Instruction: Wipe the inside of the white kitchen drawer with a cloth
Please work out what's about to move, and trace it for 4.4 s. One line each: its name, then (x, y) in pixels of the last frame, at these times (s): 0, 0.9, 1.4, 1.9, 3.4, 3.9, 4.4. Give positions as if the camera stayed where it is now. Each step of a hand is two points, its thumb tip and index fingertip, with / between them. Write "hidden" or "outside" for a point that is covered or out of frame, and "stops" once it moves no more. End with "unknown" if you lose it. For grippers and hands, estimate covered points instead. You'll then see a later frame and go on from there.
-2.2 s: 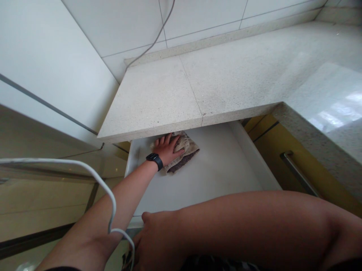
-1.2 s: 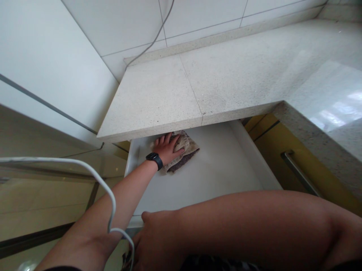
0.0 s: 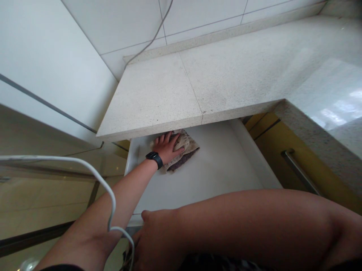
right hand: (147, 269)/outside outside outside outside outside outside outside

